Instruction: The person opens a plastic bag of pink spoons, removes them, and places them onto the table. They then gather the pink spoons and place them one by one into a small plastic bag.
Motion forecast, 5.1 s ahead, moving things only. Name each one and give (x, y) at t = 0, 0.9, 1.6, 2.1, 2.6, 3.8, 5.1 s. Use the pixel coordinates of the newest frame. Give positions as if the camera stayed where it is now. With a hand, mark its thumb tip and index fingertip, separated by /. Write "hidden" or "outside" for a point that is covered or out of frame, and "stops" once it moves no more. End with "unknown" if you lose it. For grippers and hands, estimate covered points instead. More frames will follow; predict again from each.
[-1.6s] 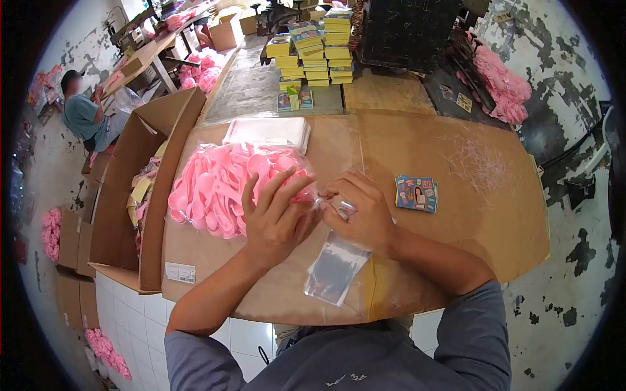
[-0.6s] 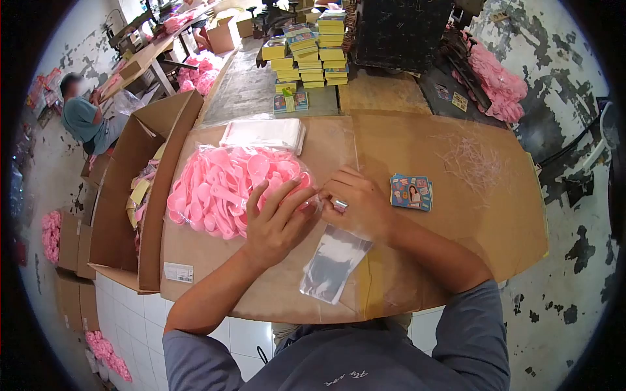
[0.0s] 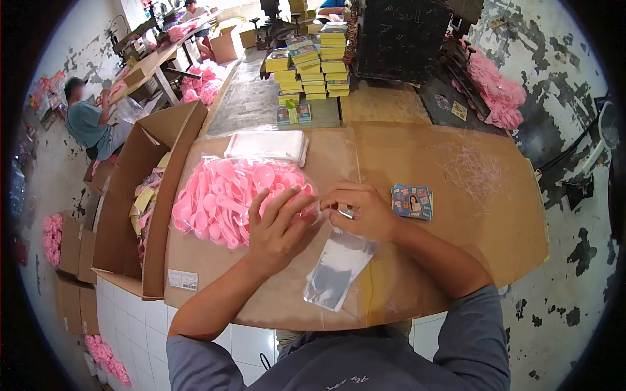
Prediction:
clear bag of pink spoons: (242, 200) (235, 201) (227, 205) (230, 206) (232, 202) (248, 206) (256, 210)
left hand: (312, 222)/(309, 218) (314, 222)/(308, 215) (313, 222)/(305, 214) (310, 223)/(299, 216) (309, 232)/(309, 219) (260, 215)/(240, 227) (301, 207)/(298, 200)
right hand: (331, 213)/(327, 208) (327, 212)/(324, 204) (326, 217)/(323, 209) (336, 211)/(335, 206) (333, 205)/(323, 196) (348, 181)/(346, 167) (373, 229)/(361, 226)

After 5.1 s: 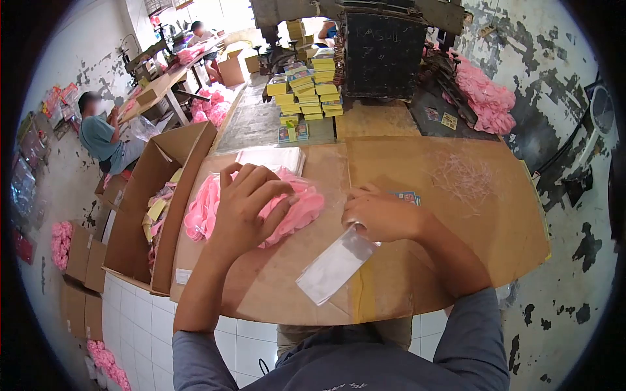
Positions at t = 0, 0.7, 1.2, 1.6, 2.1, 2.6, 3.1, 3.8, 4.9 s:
pair of pink spoons: hidden hidden (343, 187) (364, 140) stops
pair of pink spoons: hidden hidden hidden hidden (328, 204) (330, 210) (335, 207) (376, 129) (376, 129)
left hand: (289, 202)/(285, 195) (201, 189)/(194, 193) (168, 177)/(175, 191) (188, 182)/(186, 186) (199, 183)/(201, 193) (203, 185)/(202, 191) stops
right hand: (359, 228)/(349, 226) (332, 210)/(332, 197) (359, 172)/(353, 166) (385, 150)/(380, 137) (344, 205)/(325, 188) (338, 214)/(332, 201) (352, 207)/(348, 199) (326, 206)/(318, 183) (329, 206)/(327, 193)

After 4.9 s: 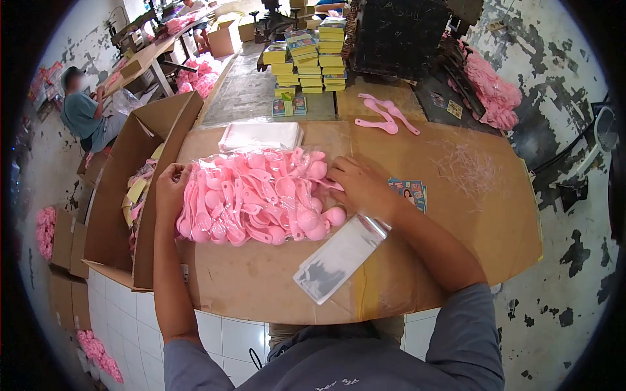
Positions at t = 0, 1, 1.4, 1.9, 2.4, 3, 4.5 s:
pink spoon: (330, 184) (357, 98) (357, 98) hidden hidden hidden hidden
bunch of pink spoons: hidden (312, 163) (356, 142) (375, 102) hidden hidden hidden
pair of pink spoons: hidden hidden hidden (314, 172) (356, 150) (373, 123) hidden
bunch of pink spoons: hidden hidden hidden hidden hidden (329, 210) (389, 107)
right hand: (332, 192)/(329, 177) (328, 167)/(320, 157) (378, 139)/(376, 133) (327, 183)/(319, 168) (376, 148)/(375, 139) (331, 222)/(319, 205) (395, 103)/(399, 94)

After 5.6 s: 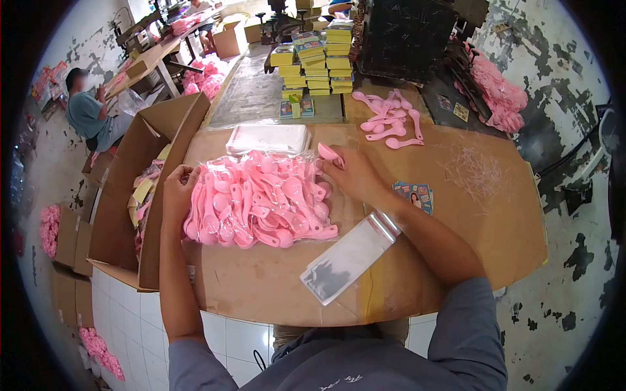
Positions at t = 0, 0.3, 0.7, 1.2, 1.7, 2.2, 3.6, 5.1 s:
bunch of pink spoons: (330, 154) (363, 140) (396, 132) (396, 132) (396, 132) hidden hidden hidden
bunch of pink spoons: hidden hidden (316, 180) (339, 180) (346, 178) (392, 109) hidden hidden
left hand: (198, 169)/(194, 174) (195, 167)/(191, 172) (197, 174)/(191, 178) (172, 157)/(181, 162) (188, 163)/(185, 167) (190, 165)/(188, 168) stops
right hand: (324, 166)/(323, 162) (382, 124)/(380, 124) (334, 175)/(334, 155) (341, 184)/(335, 173) (344, 182)/(342, 175) (393, 114)/(399, 100) (354, 185)/(344, 169) (349, 201)/(348, 184)

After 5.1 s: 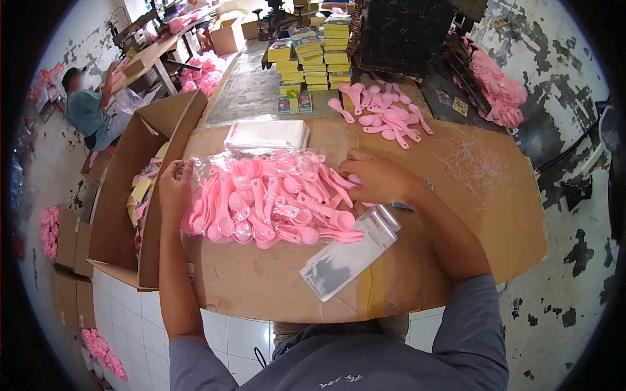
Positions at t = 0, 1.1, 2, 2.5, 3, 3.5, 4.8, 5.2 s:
bunch of pink spoons: hidden hidden (329, 212) (336, 201) (385, 127) hidden hidden hidden
right hand: (348, 196)/(347, 179) (359, 197)/(354, 185) (339, 229)/(340, 210) (347, 211)/(343, 198) (403, 128)/(400, 116) (346, 237)/(341, 221) (379, 167)/(375, 159) (330, 184)/(323, 166)

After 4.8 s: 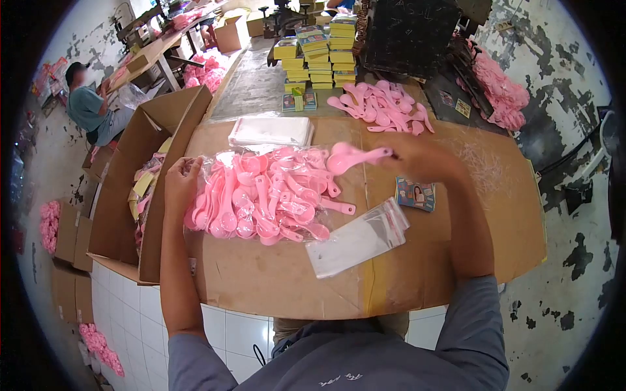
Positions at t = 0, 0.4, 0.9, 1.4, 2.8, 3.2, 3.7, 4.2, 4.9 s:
bunch of pink spoons: hidden hidden (333, 178) (372, 148) hidden hidden hidden hidden hidden
bunch of pink spoons: hidden hidden hidden hidden hidden (335, 177) (336, 182) (380, 144) (356, 134)
right hand: (383, 164)/(379, 157) (335, 180)/(328, 163) (342, 187)/(339, 172) (393, 156)/(393, 153) (363, 161)/(354, 145) (352, 188)/(347, 176) (360, 198)/(363, 189) (405, 144)/(409, 135) (375, 142)/(366, 129)

